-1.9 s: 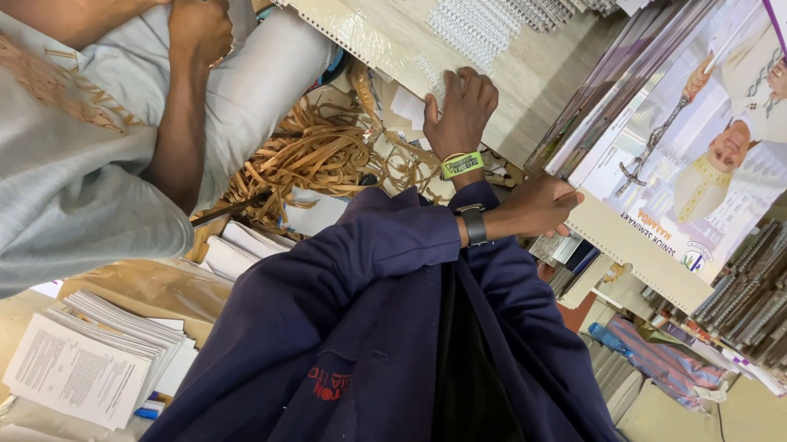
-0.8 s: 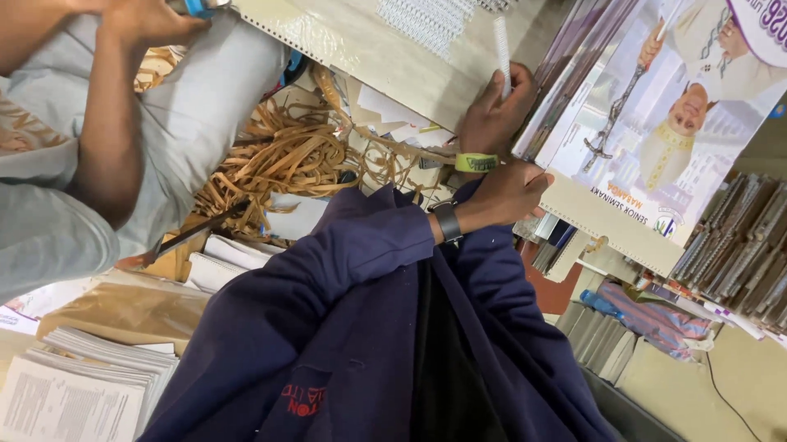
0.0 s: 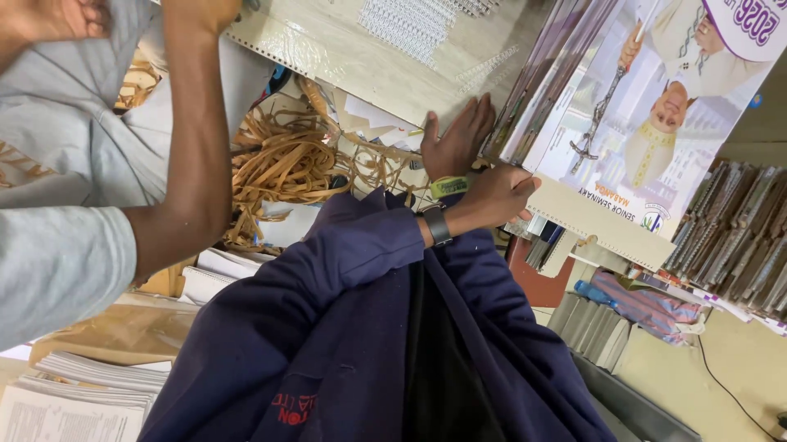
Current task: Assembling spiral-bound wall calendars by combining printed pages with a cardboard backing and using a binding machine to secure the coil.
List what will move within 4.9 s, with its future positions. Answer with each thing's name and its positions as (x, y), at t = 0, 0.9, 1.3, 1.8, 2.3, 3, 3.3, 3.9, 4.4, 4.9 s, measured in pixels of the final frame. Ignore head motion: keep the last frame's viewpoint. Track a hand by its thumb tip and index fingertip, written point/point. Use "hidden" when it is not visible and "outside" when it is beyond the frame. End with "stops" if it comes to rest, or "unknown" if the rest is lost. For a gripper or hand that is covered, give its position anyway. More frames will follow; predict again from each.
calendar with cardboard strip: (652, 117) (647, 138) (637, 163) (643, 156) (651, 159) (647, 161) (643, 155) (634, 162) (646, 151) (666, 125)
white wire binding coil: hidden hidden (542, 231) (542, 212) (556, 218) (557, 219) (558, 217) (539, 212) (558, 207) (563, 217)
left hand: (532, 183)/(533, 186) (533, 179)/(534, 181) (540, 176)/(543, 193) (537, 176)/(539, 190) (540, 176)/(543, 194) (544, 209)/(544, 196) (526, 202)/(533, 189) (532, 200)/(527, 202) (540, 197)/(535, 195) (549, 198)/(517, 212)
right hand: (430, 117)/(472, 98) (458, 222)/(457, 211) (552, 244)/(549, 229) (559, 222)/(547, 210) (567, 224)/(551, 210) (554, 217)/(544, 214) (489, 247)/(482, 240) (553, 222)/(562, 225) (566, 217)/(540, 229) (460, 71)/(501, 57)

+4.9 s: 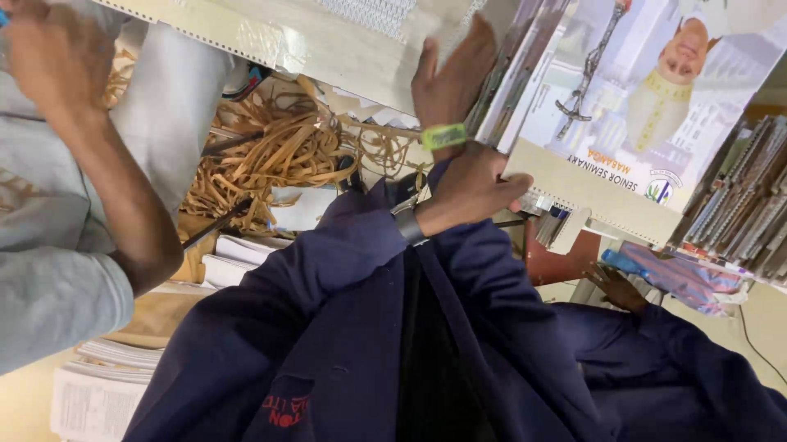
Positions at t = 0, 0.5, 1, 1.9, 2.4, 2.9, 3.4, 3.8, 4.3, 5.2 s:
calendar with cardboard strip: (658, 86) (629, 72) (610, 99) (603, 146) (602, 146) (603, 147) (606, 147) (599, 149) (587, 151) (606, 144)
white wire binding coil: (541, 200) (533, 192) (515, 182) (485, 167) (486, 171) (485, 169) (489, 164) (495, 166) (490, 163) (500, 157)
white wire binding coil: hidden (416, 72) (492, 142) (611, 252) (619, 239) (609, 245) (604, 228) (597, 217) (600, 213) (604, 207)
left hand: (526, 179)/(491, 196) (522, 172)/(487, 174) (497, 165)/(489, 185) (569, 192)/(560, 207) (567, 187)/(557, 207) (567, 193)/(559, 203) (558, 213)/(547, 207) (581, 196)/(571, 199) (581, 204)/(564, 201) (615, 195)/(596, 207)
right hand: (433, 37)/(479, 15) (405, 56)/(406, 42) (412, 220)/(407, 202) (604, 243)/(588, 240) (609, 221)/(597, 218) (599, 216)/(597, 218) (595, 218)/(573, 231) (584, 208)/(584, 220) (580, 205)/(585, 214) (626, 213)/(618, 215)

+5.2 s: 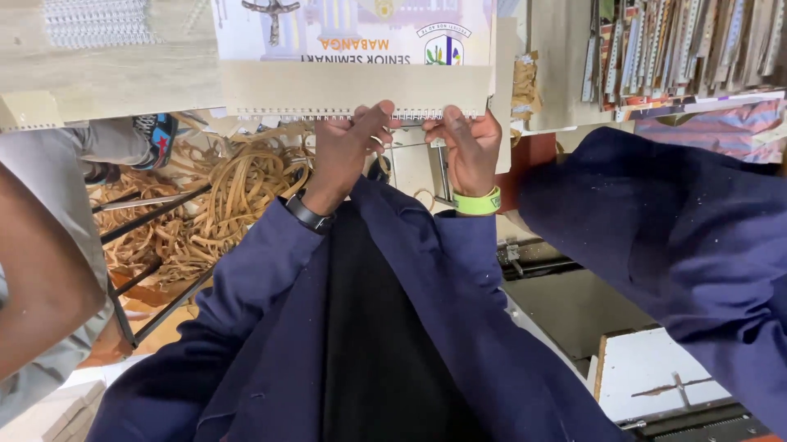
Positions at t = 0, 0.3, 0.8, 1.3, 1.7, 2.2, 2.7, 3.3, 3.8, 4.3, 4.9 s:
calendar with cardboard strip: (357, 52) (359, 52) (359, 52) (356, 54) (361, 55) (355, 58) outside hidden outside outside hidden
white wire binding coil: (293, 117) (294, 120) (295, 122) (295, 117) (300, 121) (295, 123) (347, 159) outside outside hidden hidden
white wire binding coil: (430, 115) (435, 112) (437, 112) (434, 108) (427, 114) (431, 117) (479, 165) outside outside hidden hidden
left hand: (393, 101)/(397, 122) (397, 103)/(397, 124) (396, 102)/(396, 123) (391, 95)/(393, 127) (357, 110)/(374, 126) (304, 111)/(313, 137) (328, 155)/(354, 183) outside (165, 167)/(160, 166) (43, 144)/(65, 147) (423, 144)/(412, 125)
right hand: (456, 111)/(454, 117) (469, 103)/(457, 110) (469, 97)/(454, 126) (473, 102)/(450, 120) (460, 107)/(444, 136) (445, 118)/(431, 127) (448, 158)/(439, 195) outside outside (242, 120)/(223, 106) (493, 106)/(500, 71)

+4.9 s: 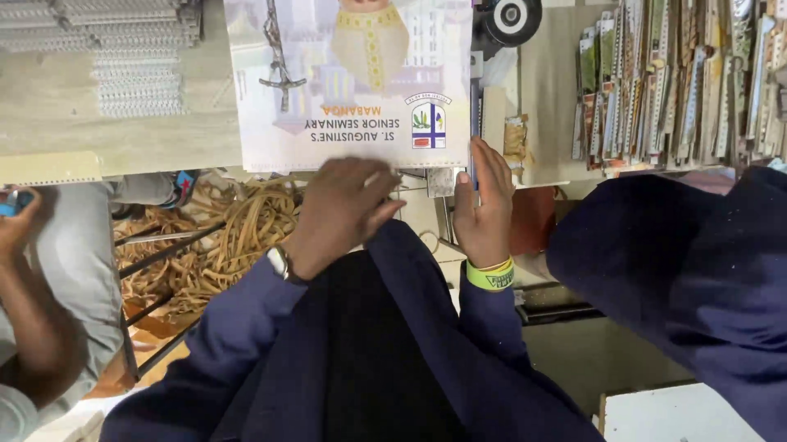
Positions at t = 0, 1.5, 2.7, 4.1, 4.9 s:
printed calendar pages: (354, 74) (354, 74) (336, 90) (327, 68) (396, 59)
left hand: (402, 205)/(393, 188) (367, 154)/(358, 158) (372, 162)/(359, 154) (300, 86)/(321, 79) (238, 66)/(246, 52)
right hand: (464, 174)/(470, 145) (461, 176)/(464, 148) (470, 158)/(461, 140) (425, 135)/(431, 105) (525, 97)/(530, 69)

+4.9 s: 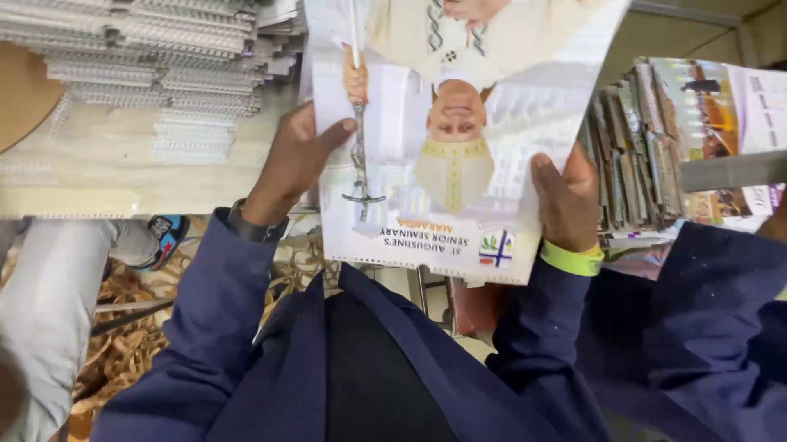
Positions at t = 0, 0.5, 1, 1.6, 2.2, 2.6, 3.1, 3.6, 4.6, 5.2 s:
printed calendar pages: (455, 123) (443, 72) (401, 140) (375, 174) (392, 169) (396, 146) (388, 141) (314, 77) (375, 136) (391, 160)
punched cardboard strip: hidden hidden hidden hidden (470, 155) (386, 209) (378, 205) (325, 201) (391, 201) (397, 207)
white wire binding coil: hidden hidden hidden hidden hidden hidden hidden hidden (333, 221) (353, 228)
left hand: (358, 115)/(359, 109) (344, 141)/(332, 143) (333, 195)/(330, 206) (313, 211)/(319, 220) (322, 204)/(330, 223) (312, 204)/(328, 206) (312, 204)/(328, 209) (305, 207)/(302, 236) (314, 205)/(332, 211) (323, 226)/(331, 221)
right hand: (536, 150)/(537, 135) (480, 156)/(477, 146) (460, 144)/(460, 135) (463, 250)/(478, 249) (503, 191)/(500, 152) (445, 228)/(429, 192) (425, 224)/(411, 182) (273, 151)/(272, 149) (333, 224)/(327, 226) (374, 222)/(372, 242)

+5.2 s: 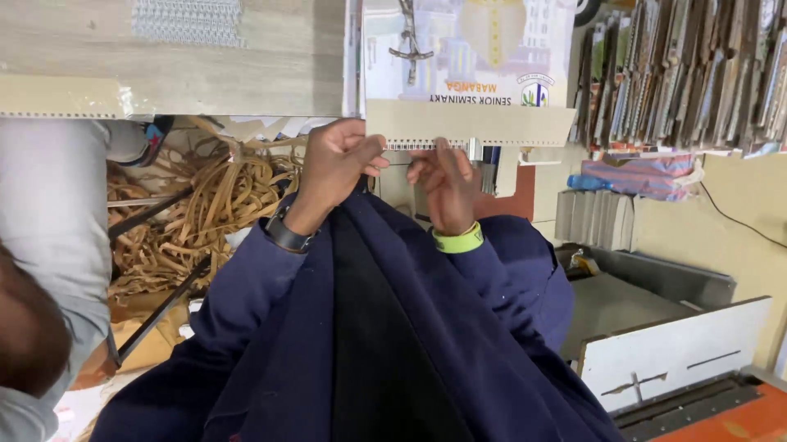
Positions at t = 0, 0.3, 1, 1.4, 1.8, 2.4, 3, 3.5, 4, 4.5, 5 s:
printed calendar pages: (470, 59) (470, 62) outside outside outside outside outside outside outside (457, 57) (466, 57)
punched cardboard strip: (470, 124) (471, 120) (463, 122) (448, 125) (447, 133) (448, 131) (445, 125) (443, 127) (446, 113) (453, 122) (459, 120)
white wire binding coil: (412, 147) (416, 142) (417, 145) (410, 146) (413, 151) (419, 152) (416, 146) (412, 148) (403, 144) (396, 141) (402, 141)
white wire binding coil: hidden hidden hidden hidden (172, 78) (236, 72) (256, 42) (357, 90) (445, 133) (525, 171) (524, 146)
left hand: (376, 144)/(383, 137) (384, 143)/(386, 147) (388, 134)/(390, 159) (388, 131)/(353, 162) (397, 137)/(354, 159) (401, 142)/(358, 158) (396, 139)/(351, 151) (386, 139)/(377, 176) (387, 135)/(376, 174) (455, 167)/(457, 157) (483, 142)/(472, 153)
right hand: (437, 142)/(433, 166) (449, 136)/(440, 154) (344, 194)/(337, 183) (224, 95)/(201, 46) (199, 87)/(199, 74) (218, 99)/(244, 46) (255, 44)/(256, 33) (299, 57)/(309, 21) (354, 168)/(352, 168) (505, 165)/(501, 165) (497, 143)/(498, 158)

